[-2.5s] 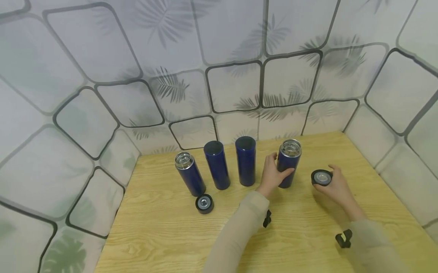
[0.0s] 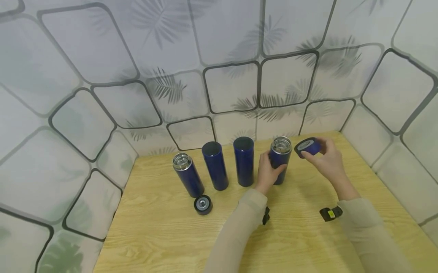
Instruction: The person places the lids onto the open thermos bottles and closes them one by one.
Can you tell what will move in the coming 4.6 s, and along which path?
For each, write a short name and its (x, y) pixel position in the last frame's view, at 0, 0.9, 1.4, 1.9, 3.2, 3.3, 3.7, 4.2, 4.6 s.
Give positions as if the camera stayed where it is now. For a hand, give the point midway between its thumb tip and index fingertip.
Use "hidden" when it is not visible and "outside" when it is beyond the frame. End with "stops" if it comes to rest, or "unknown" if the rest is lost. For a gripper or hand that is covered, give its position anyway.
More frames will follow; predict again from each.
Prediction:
wide blue thermos lid: (308, 147) (302, 140) (294, 136) (290, 136) (281, 141) stops
right hand: (309, 145) (299, 140) (292, 135) (288, 133) (280, 137) (280, 137) (280, 138) (284, 135) (286, 136)

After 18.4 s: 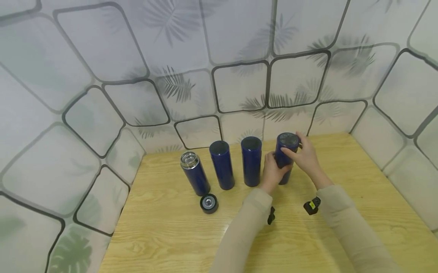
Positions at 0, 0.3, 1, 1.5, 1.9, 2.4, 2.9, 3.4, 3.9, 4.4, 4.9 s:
left hand: (283, 158) (281, 161) (268, 179) (232, 169) (204, 166) (189, 168) (192, 169) stops
right hand: (289, 140) (293, 142) (289, 169) (275, 179) (270, 182) (268, 184) (262, 189) (246, 191) (222, 197) (211, 204) (211, 204)

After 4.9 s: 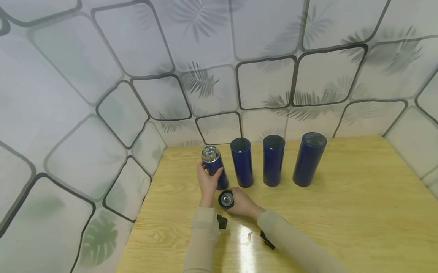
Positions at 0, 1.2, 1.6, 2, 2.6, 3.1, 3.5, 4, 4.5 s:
small blue thermos lid: (227, 199) (218, 155) (209, 146) (203, 148) stops
right hand: (228, 201) (220, 156) (210, 145) (204, 147) (204, 149) (204, 151) (202, 149) (205, 151) (206, 154)

